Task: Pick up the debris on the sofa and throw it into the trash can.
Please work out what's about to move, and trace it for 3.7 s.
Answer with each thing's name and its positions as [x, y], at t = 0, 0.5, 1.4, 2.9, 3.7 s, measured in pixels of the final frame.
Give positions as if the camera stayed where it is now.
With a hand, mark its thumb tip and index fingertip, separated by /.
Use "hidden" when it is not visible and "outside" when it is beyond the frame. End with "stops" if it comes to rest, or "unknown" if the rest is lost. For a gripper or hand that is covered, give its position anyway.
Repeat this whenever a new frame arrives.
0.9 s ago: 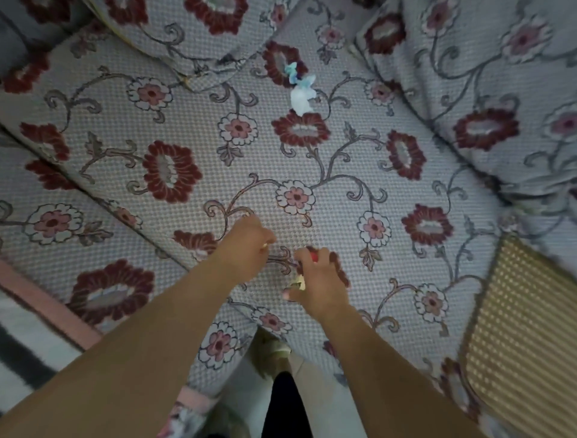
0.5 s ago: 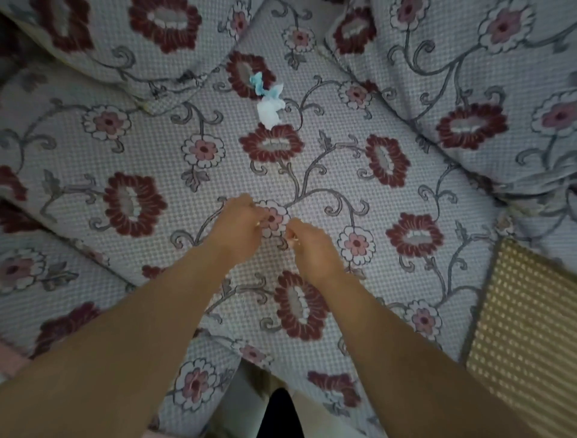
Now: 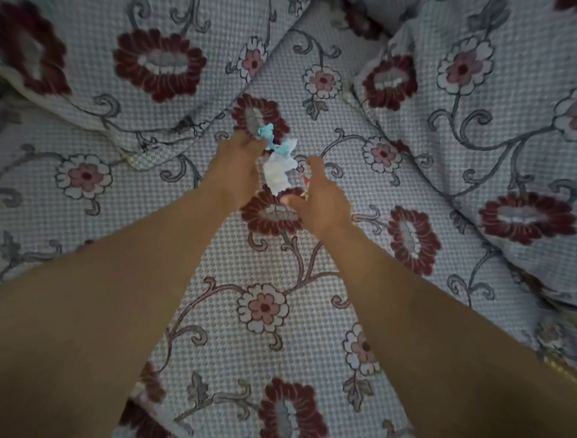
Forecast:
crumpled white tissue: [279, 168] [279, 169] [61, 270] hidden outside
small blue wrapper: [266, 135] [267, 153] outside hidden outside
red and yellow wrapper: [306, 184] hidden hidden hidden outside
left hand: [248, 164]/[262, 134] [257, 152]/[262, 139] outside unknown
right hand: [285, 196]/[309, 159] [276, 170]/[283, 155] [13, 266]/[73, 236] unknown

